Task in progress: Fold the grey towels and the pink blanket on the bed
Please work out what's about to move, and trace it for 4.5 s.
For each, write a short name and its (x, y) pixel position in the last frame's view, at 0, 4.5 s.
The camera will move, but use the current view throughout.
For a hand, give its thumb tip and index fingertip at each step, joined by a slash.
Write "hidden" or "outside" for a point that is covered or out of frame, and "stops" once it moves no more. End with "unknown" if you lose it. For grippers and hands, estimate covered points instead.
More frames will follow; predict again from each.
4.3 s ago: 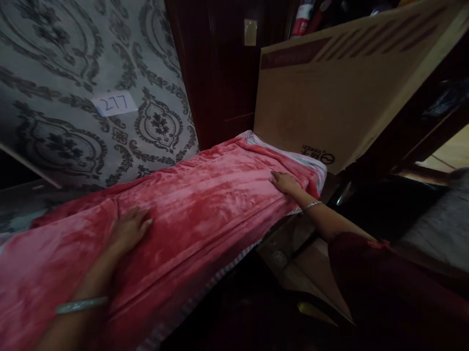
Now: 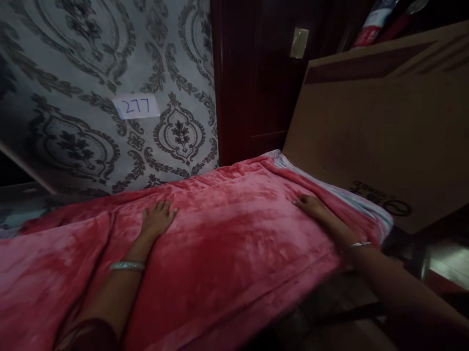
pink fleece blanket: (176, 253) (164, 270)
left hand: (174, 208)/(171, 199) (161, 228)/(170, 218)
right hand: (291, 200)/(294, 201) (318, 211)/(315, 206)

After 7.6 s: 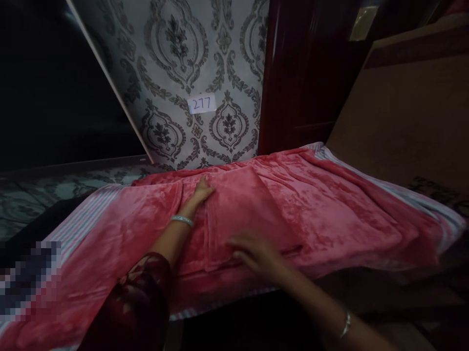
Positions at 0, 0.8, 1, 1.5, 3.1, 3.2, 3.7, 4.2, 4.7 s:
pink fleece blanket: (205, 222) (202, 225) (201, 224) (202, 222) (199, 223) (199, 223) (196, 225) (199, 229) (202, 230)
left hand: (214, 191)/(208, 178) (215, 234)/(213, 209) (210, 238)/(215, 215) (237, 221)/(230, 203) (211, 196)/(207, 183) (212, 198)/(204, 185) (209, 222)/(212, 204) (211, 182)/(206, 174) (205, 186)/(204, 180)
right hand: (235, 250)/(227, 240) (258, 234)/(255, 217) (259, 236)/(255, 218) (248, 205)/(248, 192) (243, 211)/(242, 197) (241, 216)/(239, 201) (230, 238)/(227, 217) (239, 186)/(240, 177) (236, 191)/(237, 182)

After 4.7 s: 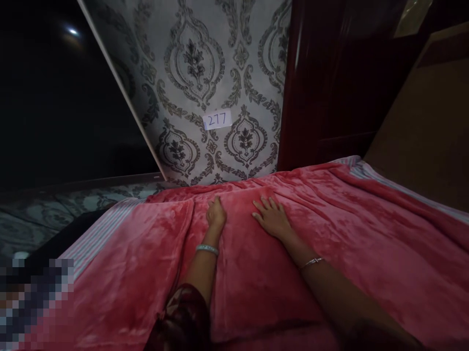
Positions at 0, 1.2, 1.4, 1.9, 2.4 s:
pink fleece blanket: (213, 258) (205, 257) stops
left hand: (218, 206)/(218, 198) (253, 245)/(244, 223) (251, 246)/(242, 223) (256, 286)/(251, 252) (254, 286)/(249, 252)

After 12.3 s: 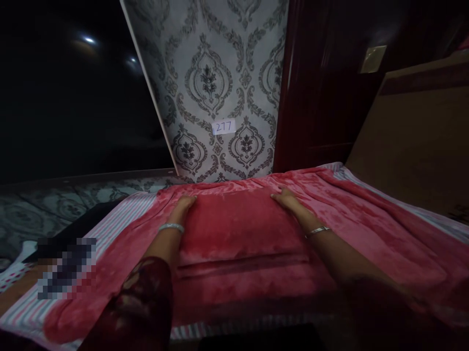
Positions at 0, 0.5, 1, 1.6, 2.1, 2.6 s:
pink fleece blanket: (240, 227) (233, 233) (229, 227) (234, 228) stops
right hand: (268, 194)/(273, 191) (259, 200)/(261, 195) (259, 198)/(262, 192) (242, 228)/(242, 213) (243, 227)/(243, 211) (251, 253)/(246, 234)

